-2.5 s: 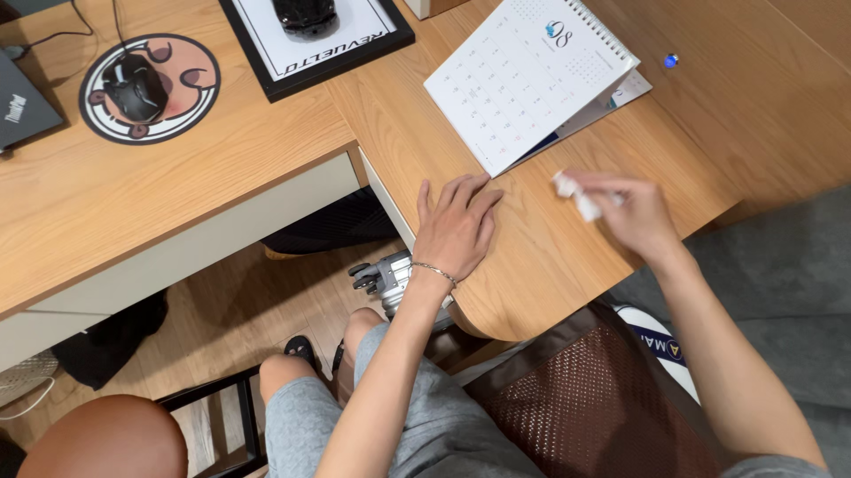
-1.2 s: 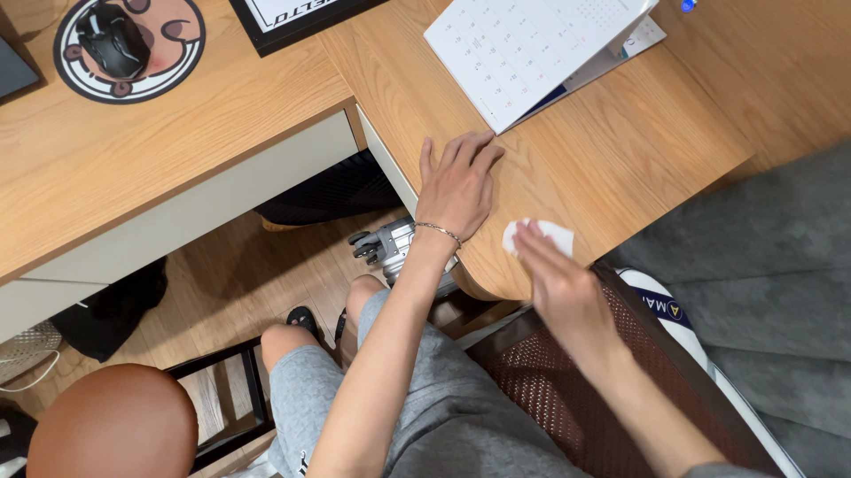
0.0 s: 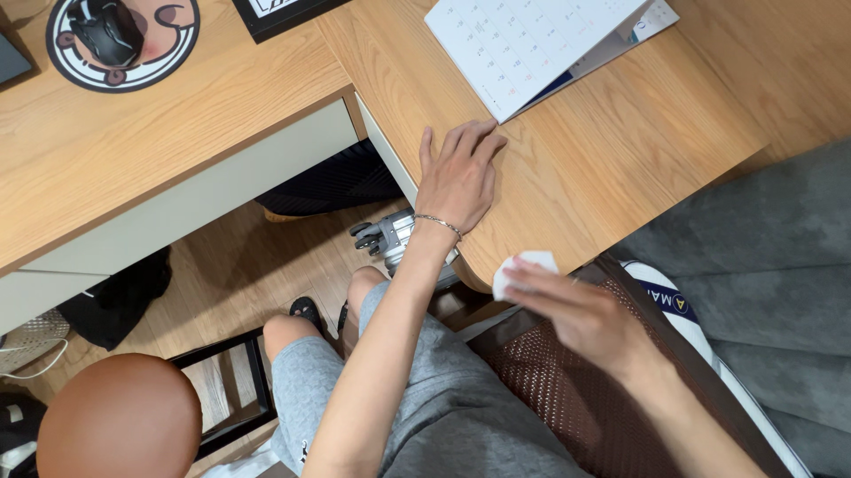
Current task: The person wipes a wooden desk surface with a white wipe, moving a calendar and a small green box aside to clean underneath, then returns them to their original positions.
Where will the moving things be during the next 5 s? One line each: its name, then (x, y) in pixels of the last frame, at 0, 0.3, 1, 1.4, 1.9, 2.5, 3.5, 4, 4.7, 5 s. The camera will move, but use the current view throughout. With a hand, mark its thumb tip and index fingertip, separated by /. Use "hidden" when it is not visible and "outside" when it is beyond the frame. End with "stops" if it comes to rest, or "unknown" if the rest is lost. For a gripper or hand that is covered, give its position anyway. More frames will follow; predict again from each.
white wipe: (524, 274) (561, 219) (616, 204) (601, 210) (656, 162) (702, 122) (676, 101) (645, 107) (667, 68) (651, 67)
right hand: (535, 294)/(502, 292) (559, 243)/(532, 226) (602, 215)/(594, 191) (604, 239)/(575, 219) (648, 191)/(634, 163) (709, 137)/(687, 113) (680, 114)/(665, 90) (664, 122)/(638, 103) (669, 89)/(650, 68) (666, 85)/(640, 67)

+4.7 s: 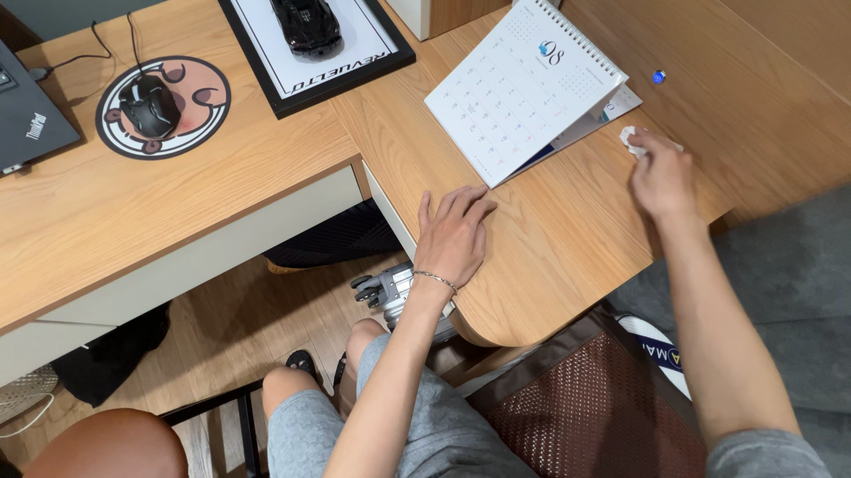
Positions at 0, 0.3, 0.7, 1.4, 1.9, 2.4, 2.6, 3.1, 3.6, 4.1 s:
white wipe: (641, 141) (626, 139) (555, 191) (506, 215) (477, 226) (467, 244) (471, 272) (465, 240) (503, 239) (516, 256)
left hand: (478, 225)/(491, 206) (478, 227)/(490, 206) (471, 224)/(484, 193) (436, 216)/(450, 192) (400, 211)/(409, 187) (403, 209)/(407, 190) (404, 208)/(407, 188) (404, 208)/(406, 185) (404, 210)/(403, 185) (407, 218)/(403, 192)
right hand: (644, 159)/(626, 142) (640, 156)/(616, 140) (572, 206)/(540, 188) (509, 247)/(480, 212) (479, 255)/(456, 227) (469, 275)/(440, 238) (484, 320)/(449, 270) (473, 268)/(440, 236) (503, 265)/(488, 233) (593, 162)/(635, 130)

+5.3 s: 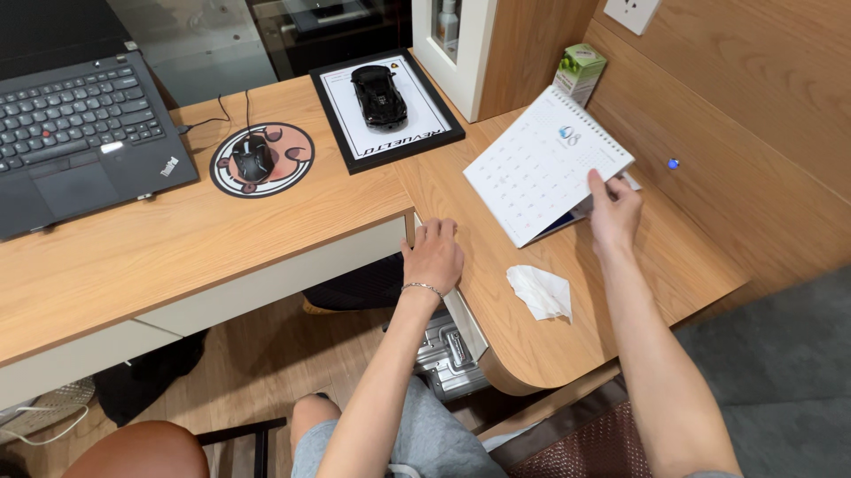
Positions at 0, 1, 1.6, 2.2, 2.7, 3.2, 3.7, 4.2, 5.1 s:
white spiral desk calendar: (548, 166) (483, 189) (476, 198) (437, 182) (322, 149) (293, 160) (306, 201) (323, 233) (273, 220)
left hand: (454, 249)/(451, 230) (455, 239)/(411, 190) (392, 222)/(408, 219) (354, 224)/(374, 209) (256, 217)/(279, 196) (232, 231)/(248, 211) (241, 272)/(260, 252) (261, 297)/(276, 279) (182, 267)/(208, 250)
right hand: (592, 173)/(589, 174) (533, 177)/(525, 177) (533, 186)/(523, 183) (502, 165)/(491, 160) (380, 122)/(370, 115) (344, 116)/(335, 114) (356, 148)/(346, 151) (374, 180)/(364, 184) (331, 189)/(323, 181)

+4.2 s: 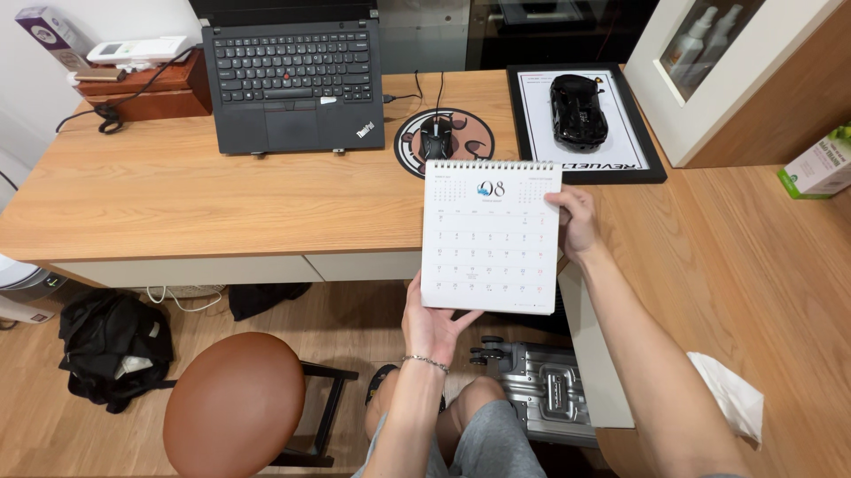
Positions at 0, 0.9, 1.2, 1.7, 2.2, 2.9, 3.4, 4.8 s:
white wipe: (730, 396) (730, 396) (730, 396) (730, 396) (730, 396) (726, 367) (762, 396) (826, 281)
white spiral desk calendar: (491, 236) (448, 209) (430, 197) (420, 202) (415, 189) stops
left hand: (418, 279)/(430, 264) (363, 229)/(381, 218) (346, 191)/(351, 190) (346, 199)/(326, 202) (517, 232)/(504, 188) (645, 297)/(655, 266) (650, 295)/(657, 263) (663, 281)/(667, 248)
right hand: (554, 197)/(540, 197) (510, 194)/(501, 183) (481, 200)/(478, 193) (467, 204)/(467, 197) (614, 321)/(614, 302) (706, 399)/(691, 374) (750, 422)/(727, 387) (812, 294)/(793, 267)

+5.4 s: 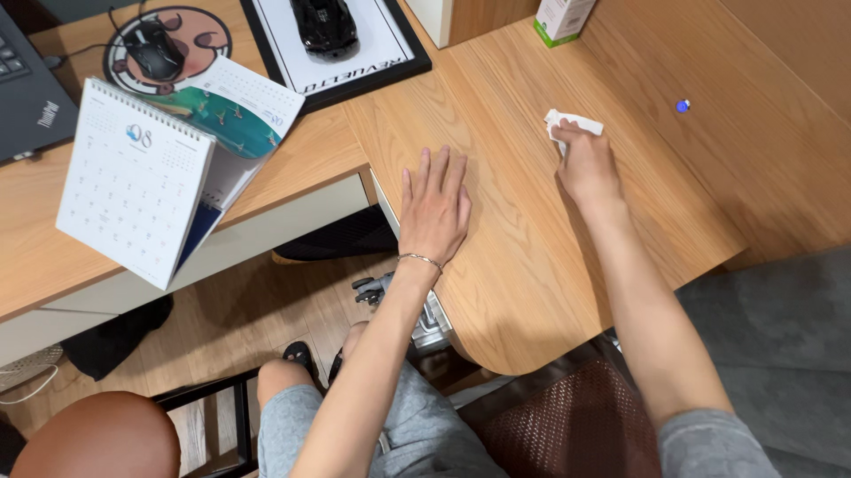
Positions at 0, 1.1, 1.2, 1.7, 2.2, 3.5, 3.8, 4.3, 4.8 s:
white wipe: (572, 129) (544, 243) (572, 168) (545, 219) (615, 100) (616, 185) (624, 190) (611, 177) (606, 152)
right hand: (571, 150)/(553, 128) (547, 270)/(533, 243) (565, 187)/(555, 171) (538, 237)/(529, 224) (609, 110)/(596, 103) (646, 180)/(634, 169) (683, 155)/(689, 115) (612, 198)/(616, 174) (598, 167)/(599, 155)

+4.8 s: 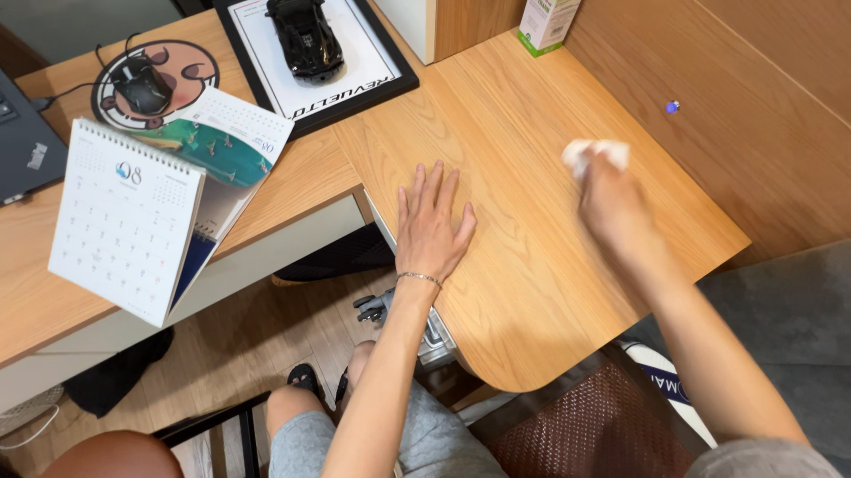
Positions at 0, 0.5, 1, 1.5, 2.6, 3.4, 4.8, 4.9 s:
white wipe: (594, 157) (605, 124) (617, 120) (521, 152) (490, 82) (499, 79) (545, 101) (547, 97)
right hand: (588, 173)/(589, 160) (605, 129)/(594, 123) (605, 134)/(599, 128) (527, 169)/(506, 153) (489, 99)/(484, 94) (497, 94)/(490, 81) (536, 113)/(534, 99) (547, 108)/(542, 96)

